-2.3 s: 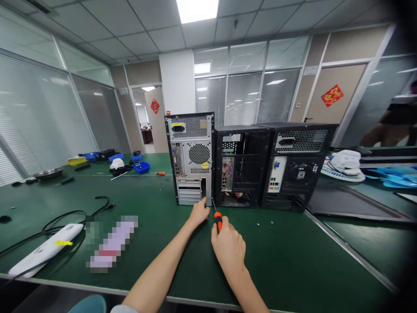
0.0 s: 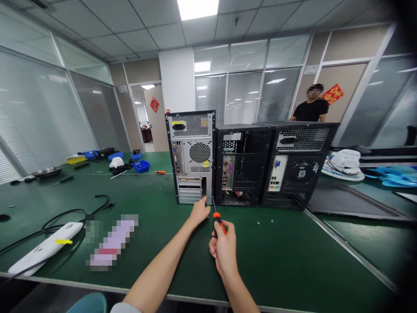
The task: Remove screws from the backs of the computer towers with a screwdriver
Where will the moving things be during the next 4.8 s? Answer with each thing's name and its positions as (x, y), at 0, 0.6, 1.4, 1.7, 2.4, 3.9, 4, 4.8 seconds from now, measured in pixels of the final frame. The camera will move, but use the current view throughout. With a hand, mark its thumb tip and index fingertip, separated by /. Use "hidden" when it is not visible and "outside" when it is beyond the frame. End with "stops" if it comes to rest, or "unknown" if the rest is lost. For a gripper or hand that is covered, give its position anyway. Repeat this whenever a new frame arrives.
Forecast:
orange and black screwdriver: (218, 219) (215, 219) (214, 218) (214, 218) (217, 220) (256, 233) (259, 221) (265, 203)
left hand: (208, 207)/(210, 198) (207, 207)/(210, 198) (207, 207)/(209, 198) (207, 207)/(209, 198) (208, 210)/(208, 198) (253, 234)/(260, 219) (252, 233)/(260, 220) (246, 226)/(247, 227)
right hand: (217, 218)/(219, 221) (216, 219)/(218, 224) (216, 218)/(217, 224) (217, 220)/(217, 225) (219, 223)/(222, 226) (269, 225)/(259, 225) (273, 215)/(263, 214) (278, 203)/(274, 203)

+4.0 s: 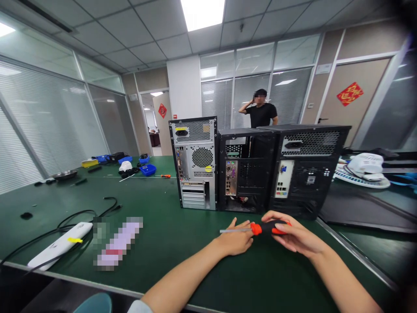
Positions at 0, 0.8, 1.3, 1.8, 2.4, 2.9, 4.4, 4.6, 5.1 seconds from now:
orange and black screwdriver: (259, 229) (267, 210) (278, 208) (269, 208) (261, 215) (259, 215) (255, 215) (257, 212) (267, 189)
small metal screw: hidden hidden hidden (230, 205) (218, 199) (218, 199) (216, 199) (215, 195) (230, 169)
left hand: (254, 241)/(262, 228) (248, 234)/(249, 234) (244, 233)/(245, 233) (230, 208)/(231, 204) (217, 198)/(216, 197) (218, 200)/(217, 198) (215, 199)/(215, 197) (213, 195)/(213, 186) (214, 152)/(218, 146)
right hand: (273, 223)/(264, 221) (281, 211)/(276, 210) (293, 209)/(289, 210) (284, 212)/(281, 208) (277, 221)/(273, 214) (275, 220)/(272, 215) (264, 223)/(266, 215) (267, 221)/(269, 213) (275, 200)/(280, 191)

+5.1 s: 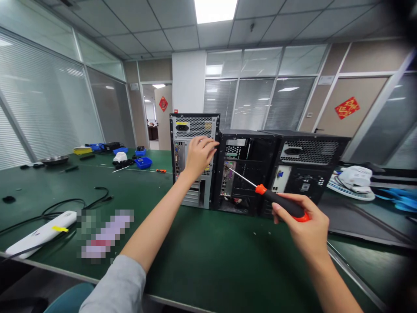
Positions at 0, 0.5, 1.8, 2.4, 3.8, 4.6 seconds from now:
orange and black screwdriver: (265, 192) (259, 188) (247, 177) (242, 173) (229, 164) (227, 161)
small metal screw: (230, 169) (225, 162) (223, 156) (222, 153) hidden hidden
left hand: (215, 150)/(219, 144) (220, 141)/(229, 134) (222, 140)/(226, 135) stops
right hand: (273, 204)/(278, 196) (265, 200)/(271, 192) (253, 189)/(257, 181) (246, 185)/(248, 178) (232, 173)/(229, 173) (228, 168)/(235, 172)

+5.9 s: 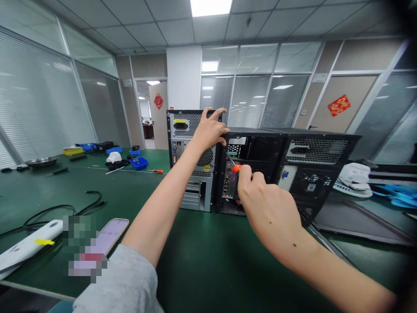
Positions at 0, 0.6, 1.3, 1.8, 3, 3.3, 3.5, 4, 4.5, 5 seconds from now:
orange and black screwdriver: (237, 170) (237, 170) (238, 173) (241, 173) (241, 178) (241, 177) (242, 177) (243, 176) (242, 173) (241, 172)
right hand: (254, 185)/(247, 183) (243, 182)/(248, 185) (241, 183)/(251, 192) (244, 180)/(253, 190) (242, 185)/(251, 198) (241, 179)/(245, 195) (244, 179)/(243, 191) (250, 177)/(239, 186) (250, 177)/(239, 183) (247, 175)/(238, 178)

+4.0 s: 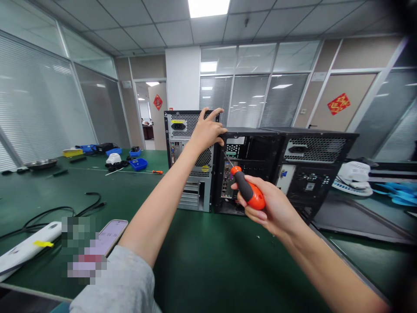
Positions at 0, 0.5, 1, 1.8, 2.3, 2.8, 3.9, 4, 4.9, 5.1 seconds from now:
orange and black screwdriver: (238, 176) (238, 174) (236, 172) (236, 172) (235, 170) (234, 170) (230, 169) (230, 169) (229, 181) (233, 183)
right hand: (245, 177)/(235, 186) (245, 177)/(234, 183) (243, 175)/(233, 178) (238, 178)/(241, 184) (236, 173)/(237, 175) (236, 171)/(237, 175) (235, 171)/(231, 167) (235, 171)/(232, 168) (228, 187)/(232, 191) (234, 189)/(239, 193)

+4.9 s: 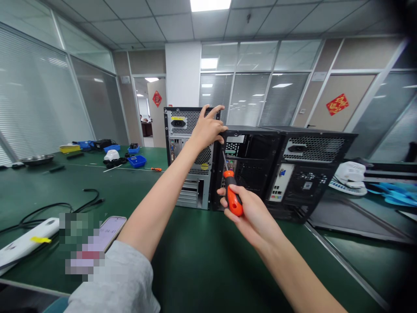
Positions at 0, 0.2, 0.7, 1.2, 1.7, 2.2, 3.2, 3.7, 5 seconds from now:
orange and black screwdriver: (229, 178) (233, 181) (244, 174) (242, 163) (237, 163) (232, 163) (235, 164) (239, 165) (241, 168)
right hand: (228, 184)/(232, 189) (234, 187)/(239, 190) (246, 187)/(247, 186) (254, 174)/(239, 177) (246, 174)/(245, 168) (241, 174)/(236, 167) (248, 175)/(246, 170) (252, 176)/(253, 175) (244, 176)/(250, 181)

